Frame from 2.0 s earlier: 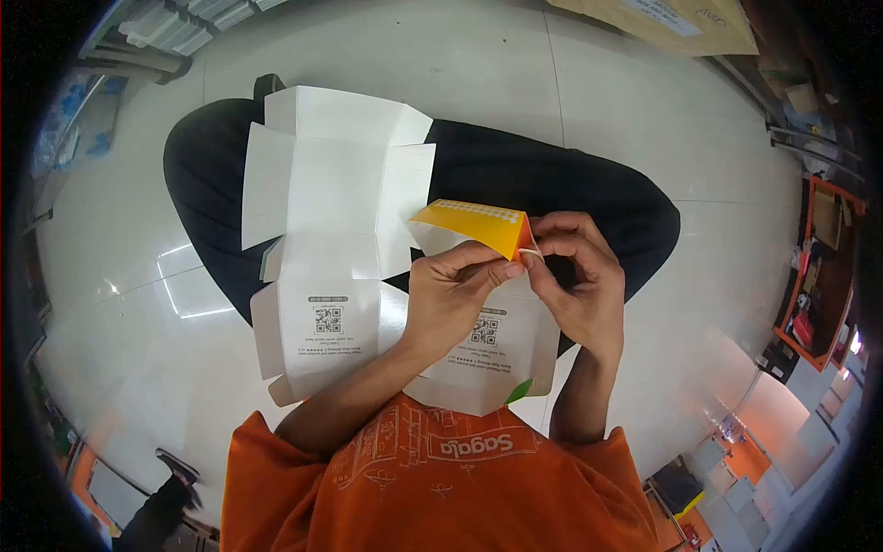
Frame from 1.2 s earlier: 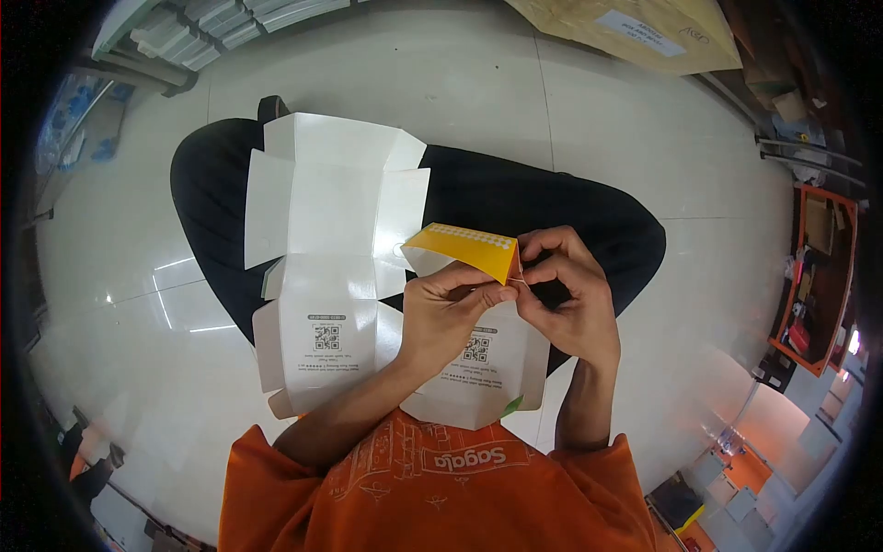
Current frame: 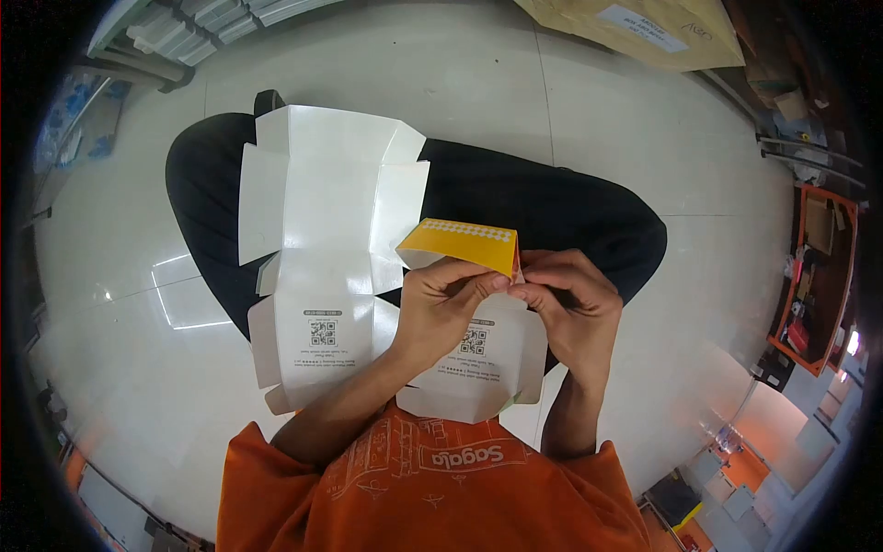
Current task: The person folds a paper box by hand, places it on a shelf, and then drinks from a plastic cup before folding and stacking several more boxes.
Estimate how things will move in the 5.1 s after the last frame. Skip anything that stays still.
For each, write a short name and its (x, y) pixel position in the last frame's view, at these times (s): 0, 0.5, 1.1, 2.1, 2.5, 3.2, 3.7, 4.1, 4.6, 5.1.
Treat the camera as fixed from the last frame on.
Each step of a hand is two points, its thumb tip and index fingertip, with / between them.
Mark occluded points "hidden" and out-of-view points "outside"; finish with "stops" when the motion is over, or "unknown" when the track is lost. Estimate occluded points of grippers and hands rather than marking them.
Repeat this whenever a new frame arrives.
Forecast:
yellow, orange and green paper box: (472, 306) (487, 290) (485, 286) (478, 272) (473, 267) (474, 257) (476, 251) (476, 256) (484, 244) (500, 248)
left hand: (501, 278)/(505, 265) (503, 295)/(501, 248) (529, 362)/(525, 345) (530, 347)/(531, 312) (535, 346)/(540, 311) (530, 347)/(541, 323) (527, 335)/(538, 312) (529, 331)/(542, 312) (533, 319)/(553, 294) (509, 339)/(525, 324)
right hand: (514, 286)/(521, 269) (515, 274)/(513, 252) (557, 304)/(571, 281) (538, 339)/(545, 335) (543, 333)/(551, 330) (538, 340)/(550, 336) (543, 336)/(552, 326) (555, 334)/(556, 331) (549, 321)/(561, 307) (586, 251)/(590, 232)

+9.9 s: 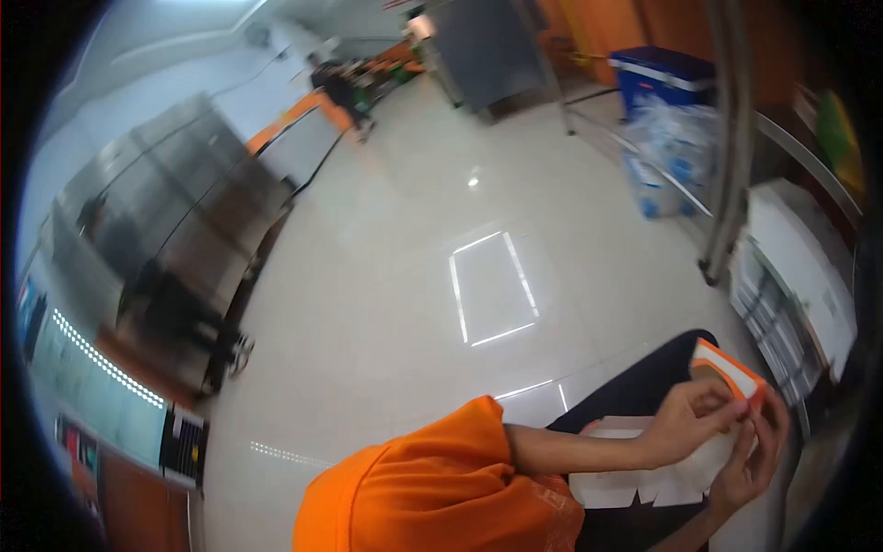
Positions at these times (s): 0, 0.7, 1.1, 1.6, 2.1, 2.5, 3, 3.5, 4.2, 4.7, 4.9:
yellow, orange and green paper box: (726, 386) (697, 364) (705, 369) (733, 380) (775, 386) (789, 401) hidden hidden hidden hidden hidden
left hand: (735, 406)/(736, 402) (719, 385)/(726, 384) (723, 393)/(733, 385) (728, 385)/(731, 384) (795, 352)/(787, 350) (807, 432)/(813, 421) unknown
right hand: (750, 420)/(752, 405) (725, 399)/(732, 388) (734, 401)/(737, 387) (740, 405)/(753, 398) (768, 412)/(807, 387) (793, 432)/(805, 418) unknown

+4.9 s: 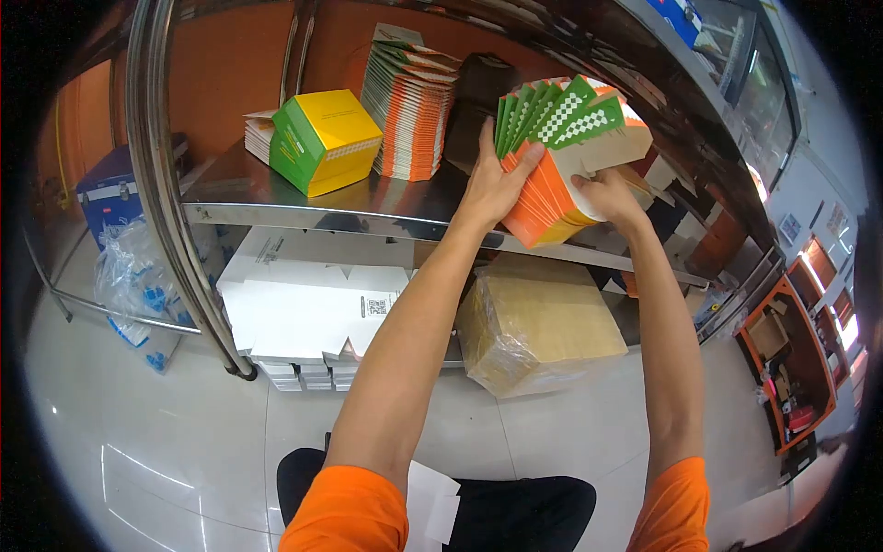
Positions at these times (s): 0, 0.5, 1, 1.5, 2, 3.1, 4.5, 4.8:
yellow, orange and green paper box: (586, 155) (563, 159) (577, 157) (590, 162) (656, 147) (601, 161) (558, 167) (563, 171)
stack of nested paper boxes: (549, 182) (540, 190) (554, 198) (549, 186) (564, 181) (547, 202) (551, 218) (553, 227)
left hand: (538, 142)/(496, 115) (506, 143)/(494, 117) (513, 162)/(506, 135) (516, 160)/(508, 134) (548, 171)/(512, 127) (538, 135)/(534, 135) (540, 140)/(521, 121) (546, 140)/(536, 132)
right hand: (575, 173)/(577, 158) (579, 167)/(577, 149) (594, 152)/(590, 139) (601, 151)/(599, 144) (639, 162)/(630, 148) (610, 170)/(604, 169) (595, 137)/(576, 139) (586, 137)/(582, 139)

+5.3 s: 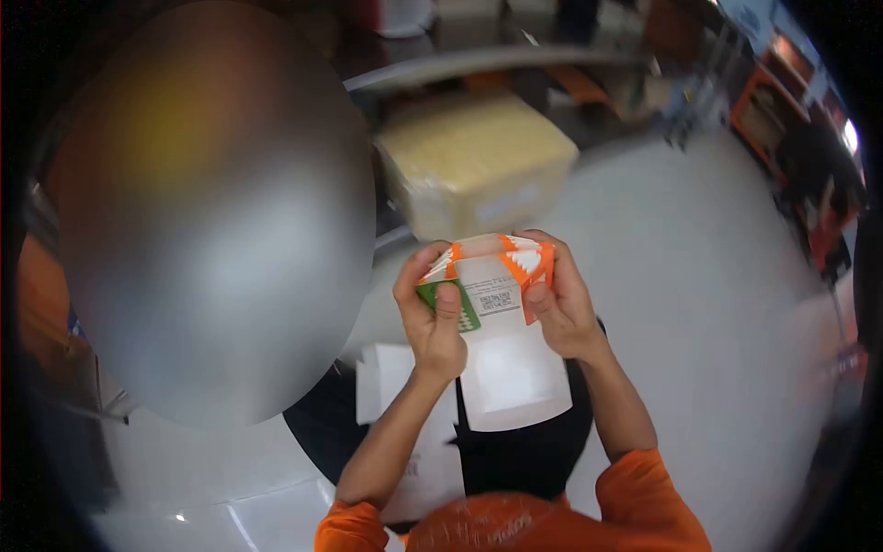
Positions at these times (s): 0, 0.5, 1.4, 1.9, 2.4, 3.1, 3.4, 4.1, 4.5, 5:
yellow, orange and green paper box: (504, 324) (643, 367) (676, 383) (648, 389) (640, 389) (641, 395) (640, 394) (657, 455) (627, 440) (608, 424)
stack of nested paper boxes: (504, 334) (636, 378) (667, 392) (638, 405) (630, 405) (630, 411) (630, 409) (646, 457) (618, 443) (601, 429)
left hand: (449, 279)/(423, 236) (605, 329)/(601, 322) (632, 333)/(631, 322) (632, 340)/(635, 330) (636, 338)/(638, 328) (639, 339)/(642, 331) (632, 341)/(636, 332) (591, 378)/(599, 365) (572, 388)/(564, 363) (558, 373)/(550, 378)
right hand: (526, 272)/(524, 225) (631, 341)/(629, 329) (641, 344)/(660, 331) (647, 344)/(657, 332) (648, 339)/(659, 327) (655, 339)/(663, 331) (679, 334)/(677, 331) (654, 385)/(646, 375) (616, 404)/(617, 375) (608, 377)/(603, 387)

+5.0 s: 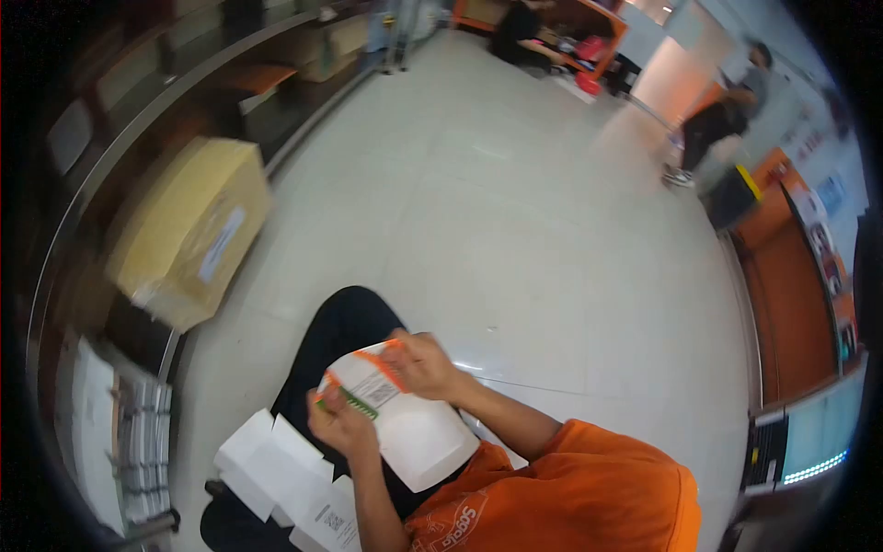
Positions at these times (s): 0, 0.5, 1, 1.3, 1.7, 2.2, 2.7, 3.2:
yellow, orange and green paper box: (397, 411) (307, 475) (247, 498) (240, 489) (245, 451) hidden hidden hidden
stack of nested paper boxes: (400, 417) (321, 475) (260, 497) (243, 479) (232, 418) hidden hidden hidden
left hand: (324, 385)/(340, 385) (292, 402)/(313, 408) (213, 468)/(225, 458) (205, 465)/(187, 439) (249, 429)/(244, 410) (223, 535)/(209, 509) unknown
right hand: (384, 347)/(395, 355) (339, 364)/(366, 372) (308, 441)/(284, 391) (305, 438)/(293, 413) (297, 392)/(288, 373) (94, 281)/(106, 276) unknown

